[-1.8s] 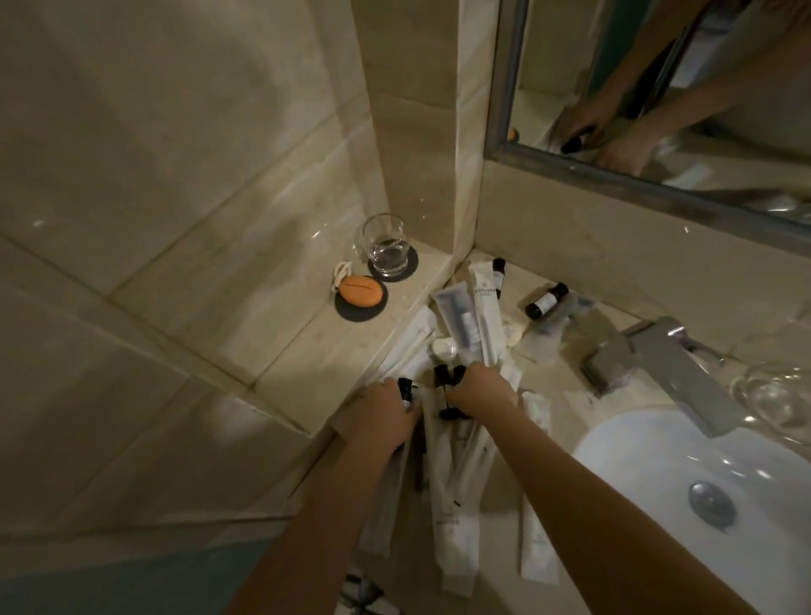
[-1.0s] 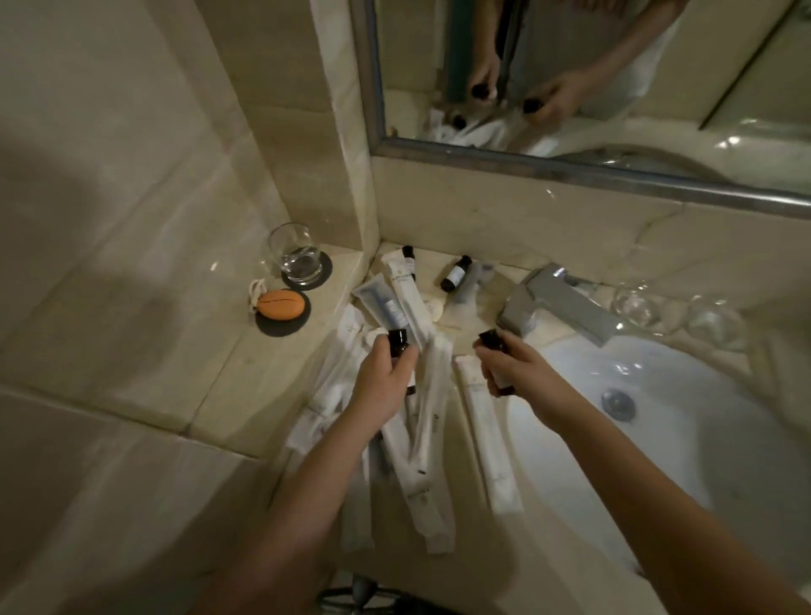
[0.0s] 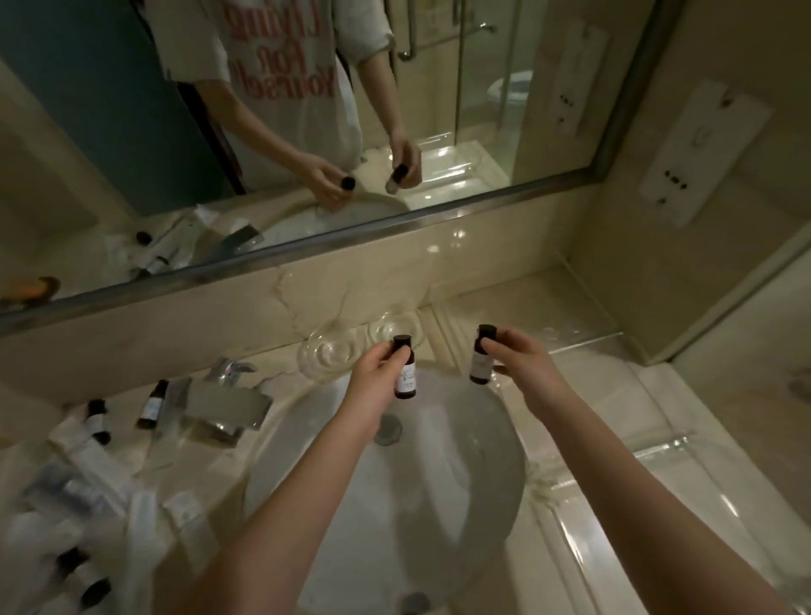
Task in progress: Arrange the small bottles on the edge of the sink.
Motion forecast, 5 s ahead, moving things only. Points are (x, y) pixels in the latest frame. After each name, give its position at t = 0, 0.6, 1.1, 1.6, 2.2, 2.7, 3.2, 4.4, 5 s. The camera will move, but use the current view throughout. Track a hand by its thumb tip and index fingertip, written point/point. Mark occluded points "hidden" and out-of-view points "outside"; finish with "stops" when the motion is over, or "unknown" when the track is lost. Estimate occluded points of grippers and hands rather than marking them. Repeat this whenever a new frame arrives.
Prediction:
small dark bottle with white label: (404, 368) (470, 295) (475, 297) (519, 262) (532, 251) stops
small dark bottle with white label: (483, 354) (510, 284) (519, 278) (554, 247) stops
small dark bottle with white label: (84, 577) (84, 577) (84, 577) (84, 577) (84, 577) (84, 577) (84, 577) (46, 568) (77, 572)
left hand: (405, 350)/(413, 349) (471, 292)/(466, 282) (482, 305)/(475, 298) (525, 272)/(519, 271) (536, 258)/(526, 272) (522, 281)/(506, 266) (359, 400)/(350, 386) outside outside
right hand: (482, 343)/(479, 335) (512, 288)/(506, 273) (510, 293)/(520, 283) (547, 259)/(548, 253) (548, 266)/(550, 263) (558, 275)/(563, 262) (412, 381)/(413, 366) (43, 587)/(65, 573) (52, 579)/(61, 570)

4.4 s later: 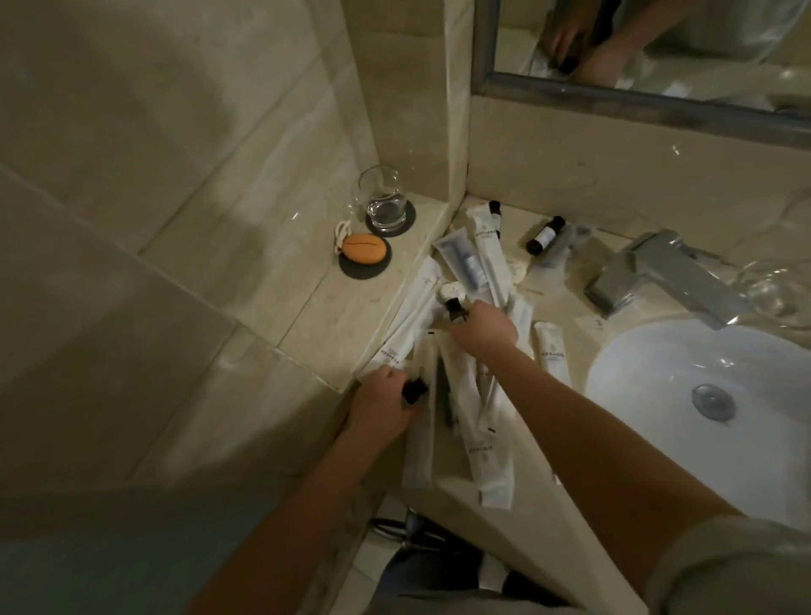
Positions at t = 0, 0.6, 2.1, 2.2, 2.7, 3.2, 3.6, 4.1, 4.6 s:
small dark bottle with white label: (413, 392) (462, 356) outside outside outside outside outside stops
small dark bottle with white label: (457, 312) (565, 347) outside outside outside outside outside stops
left hand: (415, 392)/(406, 383) (455, 330)/(450, 327) outside outside outside outside outside outside (687, 368)/(666, 340)
right hand: (454, 324)/(464, 324) (541, 335)/(533, 331) outside outside outside outside outside outside (787, 390)/(789, 362)

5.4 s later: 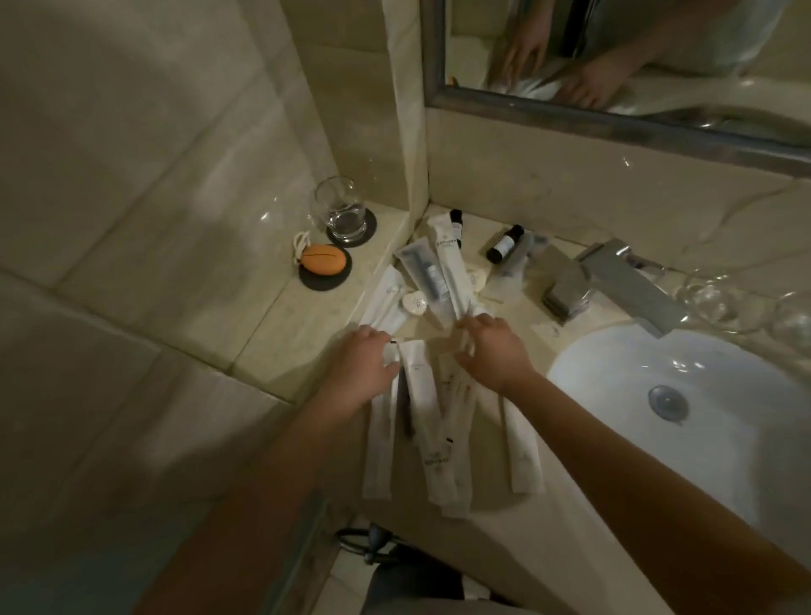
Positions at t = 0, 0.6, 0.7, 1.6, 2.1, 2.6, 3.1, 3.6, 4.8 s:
small dark bottle with white label: (456, 227) (460, 220) (461, 216) (465, 180) (498, 226) (712, 327) outside outside outside
small dark bottle with white label: (504, 243) (501, 243) (498, 243) (502, 220) (564, 264) outside outside outside outside
left hand: (398, 361)/(387, 337) (470, 221)/(456, 213) (470, 219)/(455, 216) (473, 184)/(463, 176) (508, 214)/(511, 202) (734, 313)/(760, 316) outside outside outside
right hand: (457, 351)/(457, 321) (503, 244)/(505, 243) (502, 242)/(505, 245) (500, 219)/(506, 215) (560, 283)/(566, 264) (804, 409)/outside outside outside outside

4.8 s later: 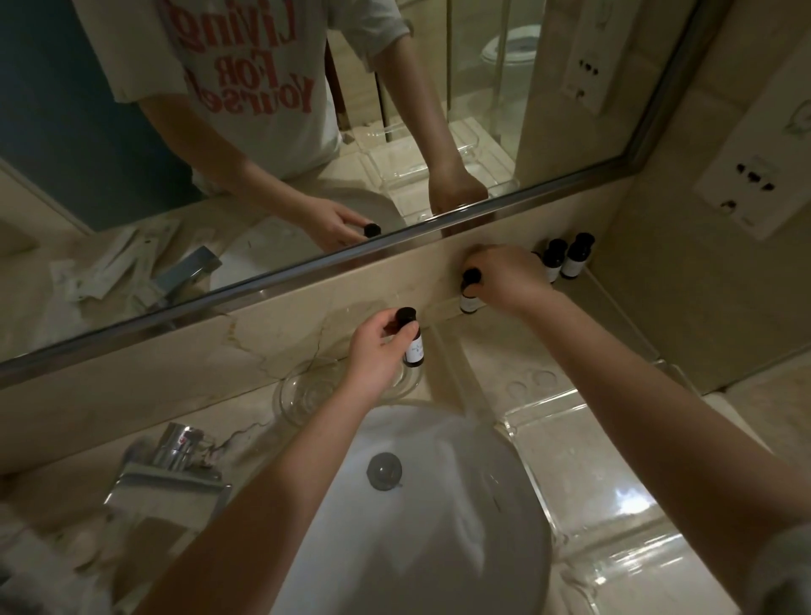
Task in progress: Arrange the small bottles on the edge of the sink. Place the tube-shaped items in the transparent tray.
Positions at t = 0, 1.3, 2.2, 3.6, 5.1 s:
small dark bottle with white label: (411, 337) (441, 302) stops
left hand: (412, 323)/(412, 314) (444, 301)/(438, 285) (446, 300)/(436, 285) outside outside
right hand: (466, 284)/(469, 274) (506, 269)/(498, 244) (504, 264)/(498, 245) outside outside

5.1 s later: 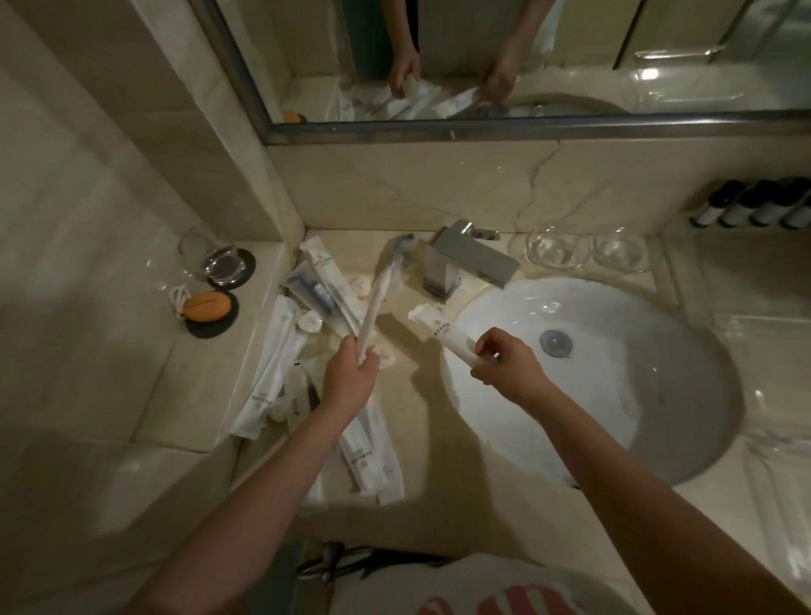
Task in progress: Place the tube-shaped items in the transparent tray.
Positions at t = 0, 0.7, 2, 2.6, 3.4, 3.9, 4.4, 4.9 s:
long white toiletry packet: (459, 342) (727, 355) outside outside (802, 355) stops
long white toiletry packet: (375, 308) (682, 271) (752, 297) (736, 304) (757, 316) (789, 345) (780, 380) (769, 381)
left hand: (372, 350)/(369, 350) (698, 317)/(678, 306) (779, 319)/(759, 325) (767, 319)/(742, 327) (789, 326)/(781, 339) (792, 352)/(784, 352) (775, 382)/(795, 360) (752, 401)/(770, 383)
right hand: (475, 370)/(478, 358) (762, 405)/(761, 376) outside outside outside outside outside outside

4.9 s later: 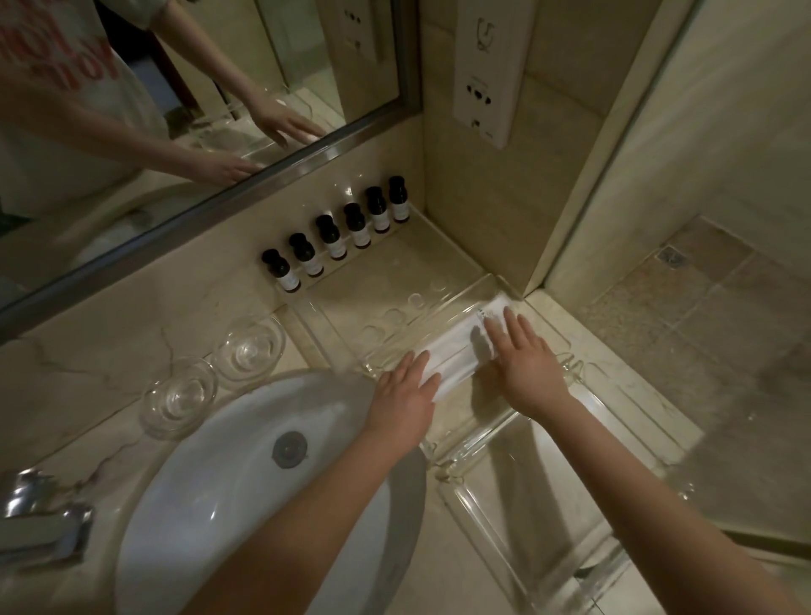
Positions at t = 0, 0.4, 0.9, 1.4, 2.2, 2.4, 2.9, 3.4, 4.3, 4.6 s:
long white toiletry packet: hidden hidden hidden hidden outside outside outside outside (484, 364) (475, 373)
flat white toiletry packet: hidden hidden hidden outside outside outside outside outside (330, 453) (332, 439)
left hand: (427, 420)/(432, 389) (419, 389)/(433, 356) (413, 388)/(415, 358) (161, 599)/(165, 550) outside outside outside outside (342, 407)/(338, 403) (343, 400)/(338, 398)
right hand: (487, 354)/(490, 314) (483, 342)/(477, 309) (473, 347)/(474, 309) (237, 549)/(225, 501) outside outside outside outside (474, 376)/(488, 365) (463, 380)/(482, 375)

